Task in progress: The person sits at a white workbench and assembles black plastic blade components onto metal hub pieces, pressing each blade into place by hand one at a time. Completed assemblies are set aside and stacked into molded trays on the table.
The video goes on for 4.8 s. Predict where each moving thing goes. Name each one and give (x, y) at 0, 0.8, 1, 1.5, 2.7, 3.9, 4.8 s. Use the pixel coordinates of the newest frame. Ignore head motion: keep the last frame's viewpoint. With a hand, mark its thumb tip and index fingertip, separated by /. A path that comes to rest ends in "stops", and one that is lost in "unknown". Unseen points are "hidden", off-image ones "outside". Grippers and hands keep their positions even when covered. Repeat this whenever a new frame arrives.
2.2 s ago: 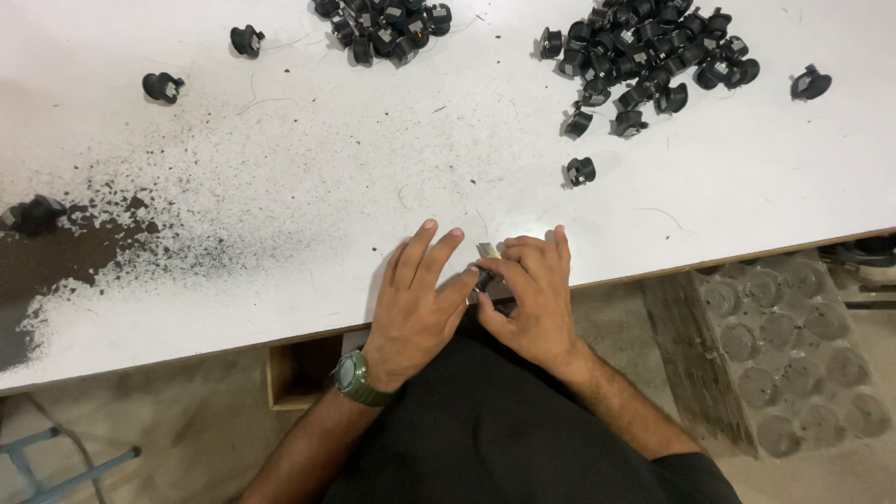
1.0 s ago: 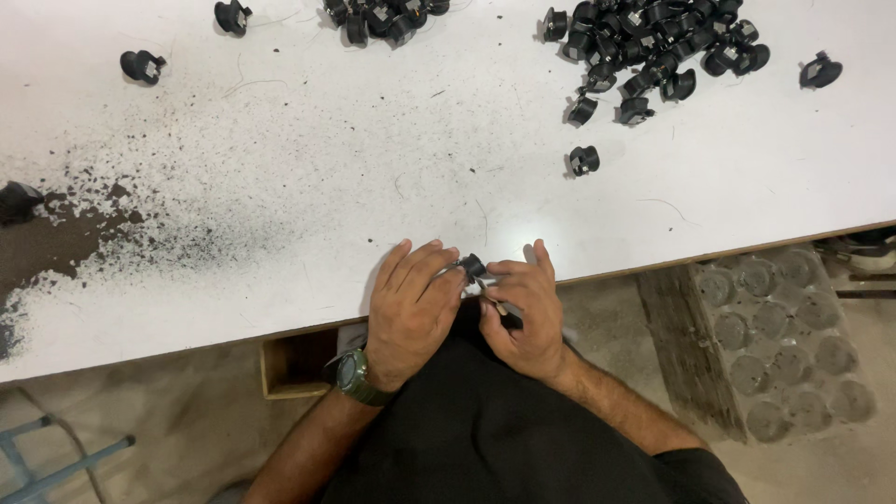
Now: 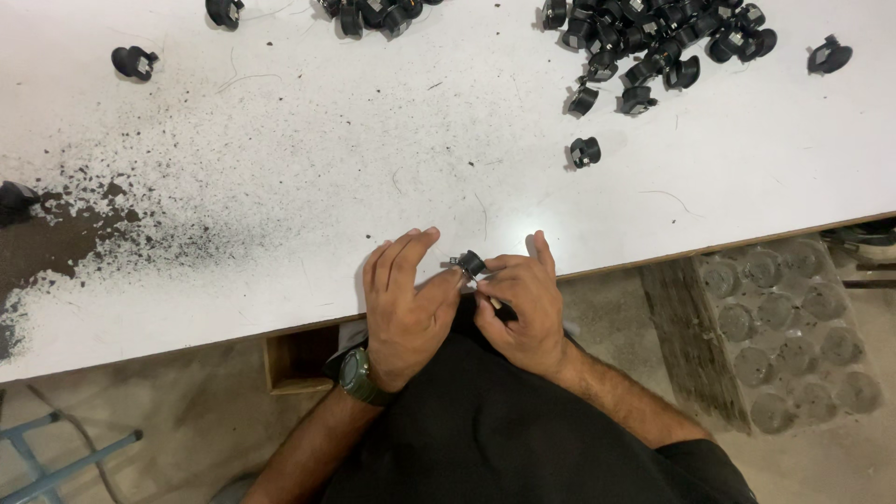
small knife with taped handle: (497, 304) (492, 300) (502, 269) (491, 247) (503, 264) (535, 160) (490, 263)
left hand: (457, 276)/(454, 272) (452, 286)/(452, 274) (446, 282)/(446, 248) (446, 277)/(443, 264) (459, 277)/(449, 274) (366, 311)/(367, 303) (41, 139)/outside
right hand: (483, 296)/(486, 291) (478, 289)/(477, 284) (497, 284)/(485, 275) (475, 285)/(481, 257) (491, 287)/(496, 271) (535, 167)/(539, 153) (485, 273)/(477, 277)

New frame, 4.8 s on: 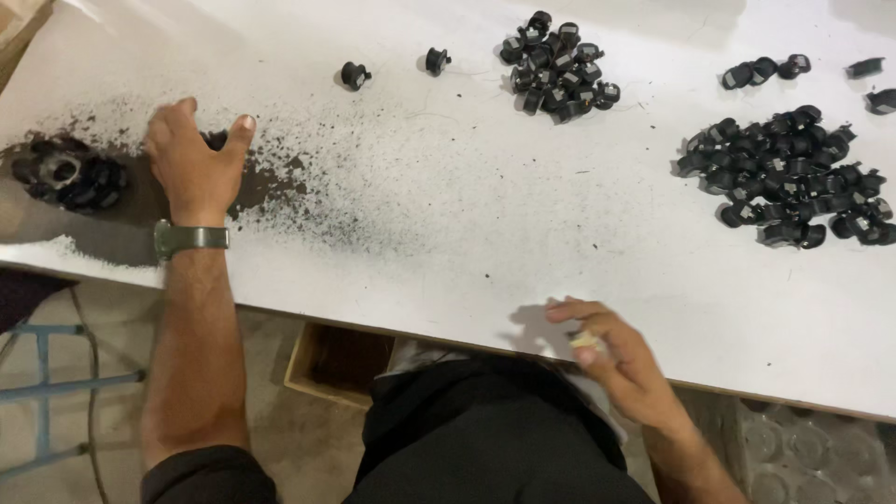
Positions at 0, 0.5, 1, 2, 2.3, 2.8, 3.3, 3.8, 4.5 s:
small knife with taped handle: (584, 339) (619, 313) (645, 302) (568, 321) (571, 313) (575, 326) (560, 374) stops
black plastic bobbin: (213, 140) hidden hidden (538, 316) (544, 326) (548, 332) stops
left hand: (266, 108)/(208, 75) (504, 57)/(489, 40) (520, 230)/(537, 210) (530, 331)/(532, 298) (542, 346)/(536, 308) (517, 348)/(520, 338) (529, 347)/(530, 333) (532, 352)/(534, 348) (529, 350)/(532, 346)
right hand: (577, 347)/(566, 348) (615, 322)/(605, 315) (639, 311)/(635, 305) (555, 356)/(556, 337) (542, 348)/(556, 321) (541, 353)/(565, 335) (549, 368)/(565, 363) stops

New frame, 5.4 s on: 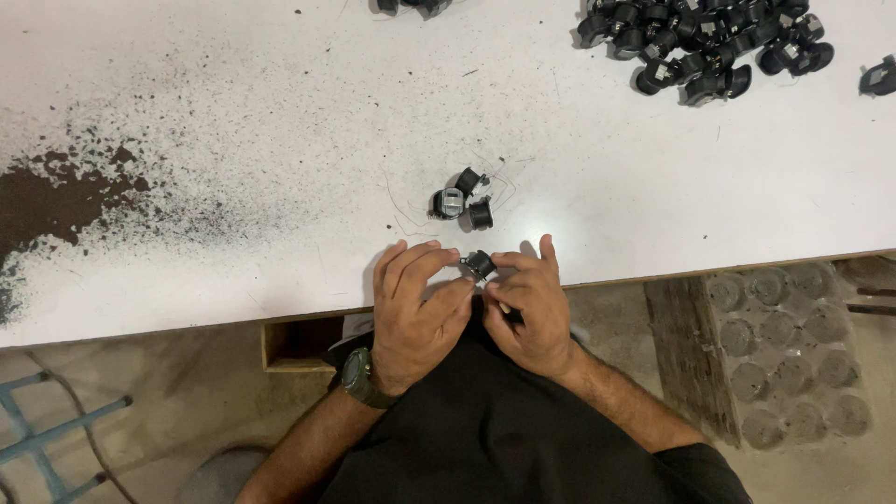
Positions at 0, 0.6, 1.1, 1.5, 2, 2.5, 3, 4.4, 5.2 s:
small knife with taped handle: (504, 308) (502, 308) (502, 313) (489, 300) (495, 241) (496, 248) (495, 250) (544, 241) (495, 252)
black plastic bobbin: (479, 263) (476, 265) (474, 266) (472, 267) (475, 265) (479, 271) (479, 273) (598, 174) (598, 174)
black plastic bobbin: (448, 202) (448, 202) (448, 202) (448, 202) (448, 202) (448, 202) (448, 202) (450, 205) (478, 275)
left hand: (465, 289)/(465, 282) (463, 282)/(462, 280) (460, 286)/(462, 276) (452, 284)/(455, 275) (447, 275)/(443, 252) (449, 287)/(451, 277) (450, 283)/(443, 274) (456, 231)/(446, 181) (480, 290)/(467, 266)
right hand: (490, 296)/(495, 293) (487, 297)/(492, 295) (488, 295)/(488, 296) (477, 292)/(477, 284) (469, 292)/(484, 252) (472, 288)/(483, 261) (477, 293)/(484, 265) (543, 264)/(535, 254) (480, 289)/(486, 259)

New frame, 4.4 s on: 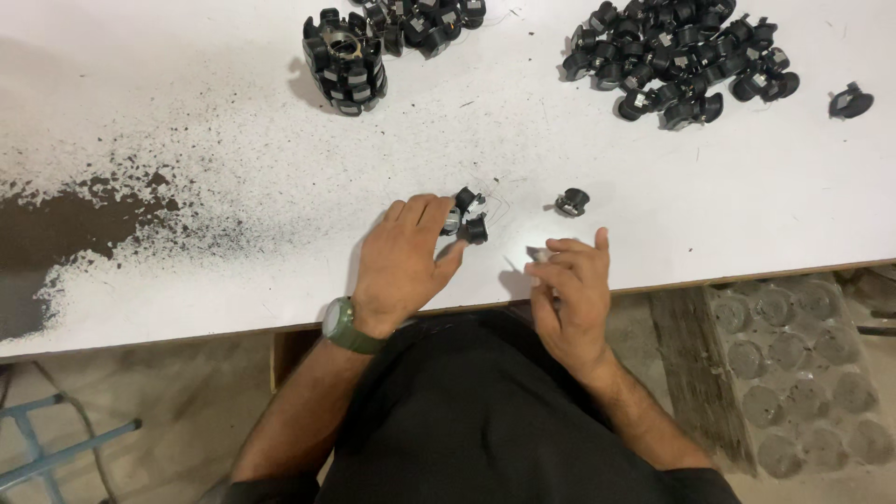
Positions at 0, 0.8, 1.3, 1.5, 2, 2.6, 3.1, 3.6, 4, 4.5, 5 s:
small knife with taped handle: (539, 256) (494, 268) (499, 267) (498, 264) (504, 268) (515, 322) (506, 321) (505, 321) (506, 331) (514, 278) (499, 267)
black plastic bobbin: (449, 221) (476, 287) stops
left hand: (455, 247)/(446, 200) (478, 302)/(466, 279) (462, 311)/(461, 307) (445, 317)/(439, 307) (465, 305)/(457, 303) (475, 303)/(467, 287) (468, 298)/(466, 295) (468, 297)/(465, 292) (466, 299)/(466, 293) (465, 301)/(460, 290) (457, 297)/(455, 284)
right hand: (539, 278)/(531, 268) (480, 303)/(485, 273) (477, 305)/(490, 277) (471, 304)/(485, 271) (479, 304)/(493, 277) (502, 316)/(507, 306) (493, 313)/(497, 308) (493, 314)/(497, 309) (491, 314)/(495, 312) (514, 293)/(504, 285) (481, 304)/(490, 277)

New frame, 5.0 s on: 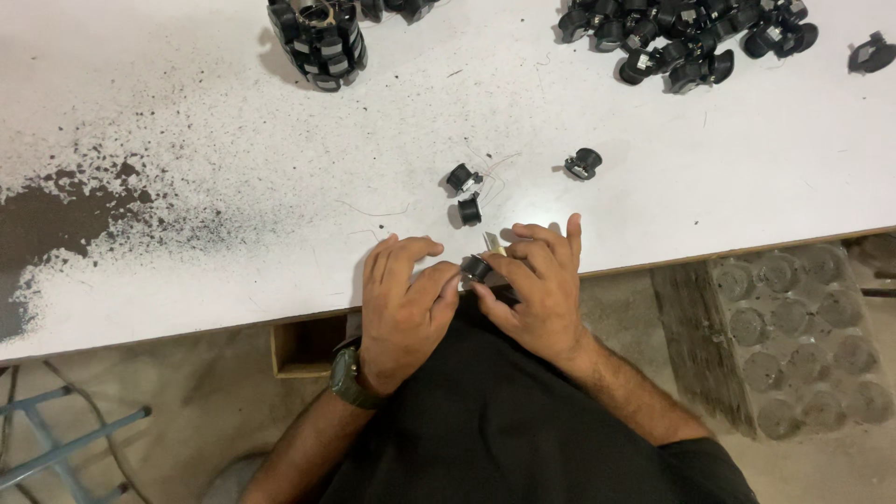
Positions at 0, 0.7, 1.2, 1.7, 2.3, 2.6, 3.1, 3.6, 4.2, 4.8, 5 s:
small knife with taped handle: (496, 248) (494, 249) (509, 308) (515, 309) (559, 226) (516, 232) (501, 242) (509, 275) (503, 308) stops
black plastic bobbin: (476, 269) (474, 272) (481, 275) (488, 270) (583, 180) stops
black plastic bobbin: (469, 210) (469, 210) (469, 210) (469, 210) (467, 213) (475, 267) stops
left hand: (452, 281)/(450, 268) (450, 281)/(445, 274) (468, 289)/(462, 286) (472, 284)/(466, 277) (482, 225)/(457, 206) (462, 282)/(463, 250) (471, 283)/(481, 262) (462, 287)/(457, 282) stops
right hand: (478, 286)/(486, 259) (480, 290)/(486, 261) (492, 299)/(497, 291) (496, 293)/(494, 288) (565, 247)/(552, 237) (503, 279)/(502, 247) (488, 283)/(492, 257) (508, 293)/(501, 286) (484, 298)/(487, 291) stops

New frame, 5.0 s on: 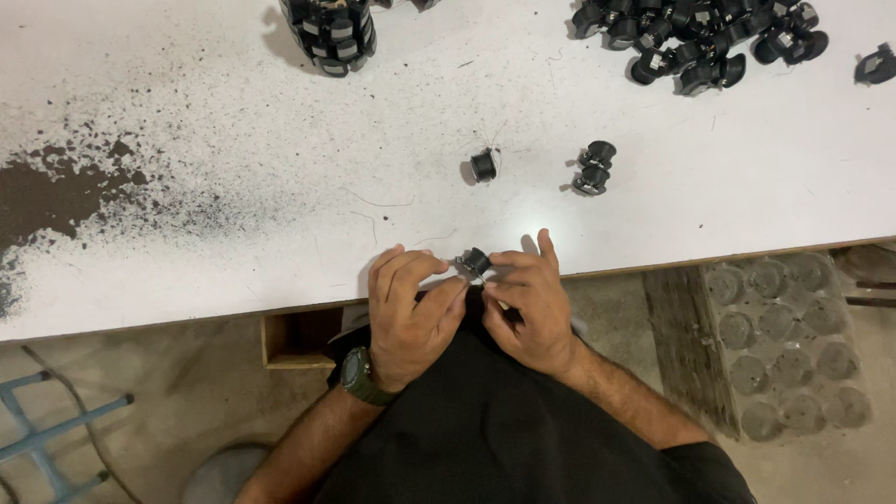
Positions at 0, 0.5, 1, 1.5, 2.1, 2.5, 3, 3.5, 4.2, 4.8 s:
small knife with taped handle: (503, 307) (502, 306) (502, 313) (507, 239) (491, 247) (493, 248) (495, 249) (490, 251) (492, 249) (510, 310)
left hand: (460, 287)/(458, 279) (461, 277)/(458, 274) (459, 283)/(458, 275) (448, 276)/(459, 251) (445, 280)/(456, 256) (447, 263)/(452, 253) (448, 276)/(447, 268) (451, 281)/(455, 271) (451, 278)/(448, 271) (466, 282)/(461, 280)
right hand: (490, 294)/(494, 291) (486, 293)/(490, 291) (485, 293)/(486, 294) (495, 284)/(496, 251) (475, 287)/(484, 259) (472, 287)/(482, 260) (473, 287)/(485, 263) (475, 294)/(479, 264) (482, 296)/(485, 263) (494, 302)/(498, 291)

